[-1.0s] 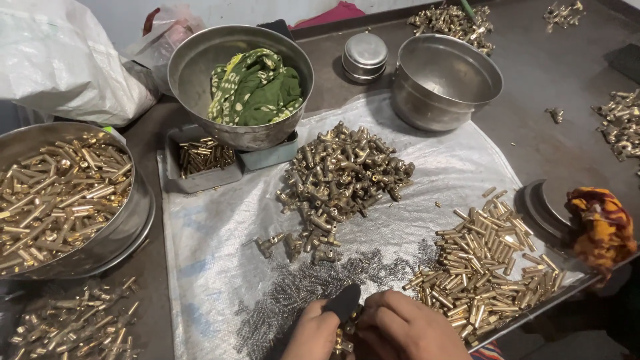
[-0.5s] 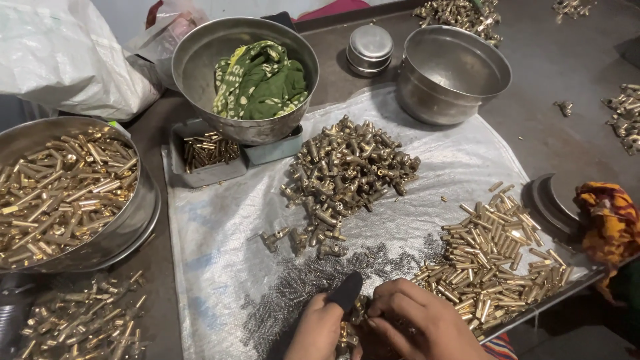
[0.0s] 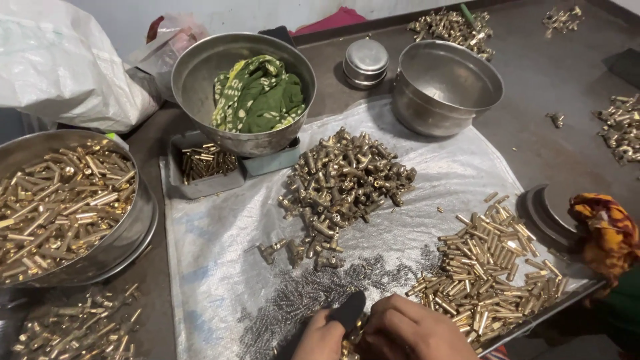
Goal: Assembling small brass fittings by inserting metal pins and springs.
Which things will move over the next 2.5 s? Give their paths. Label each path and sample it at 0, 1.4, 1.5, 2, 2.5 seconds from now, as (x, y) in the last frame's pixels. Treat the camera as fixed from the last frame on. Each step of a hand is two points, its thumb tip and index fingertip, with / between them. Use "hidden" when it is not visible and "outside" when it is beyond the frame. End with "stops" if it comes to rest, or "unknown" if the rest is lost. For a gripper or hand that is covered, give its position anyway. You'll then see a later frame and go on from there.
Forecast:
brass valve fitting: (355, 331) (352, 317) (353, 317) (340, 314) (345, 319)
left hand: (354, 304)/(354, 317) (347, 336)/(357, 301) (347, 339)/(360, 302) (363, 315)/(357, 301) (355, 324)/(353, 295)
right hand: (375, 341)/(377, 331) (365, 261)/(365, 249) (362, 261)/(363, 249) (383, 278)/(379, 268) (374, 311)/(363, 302)

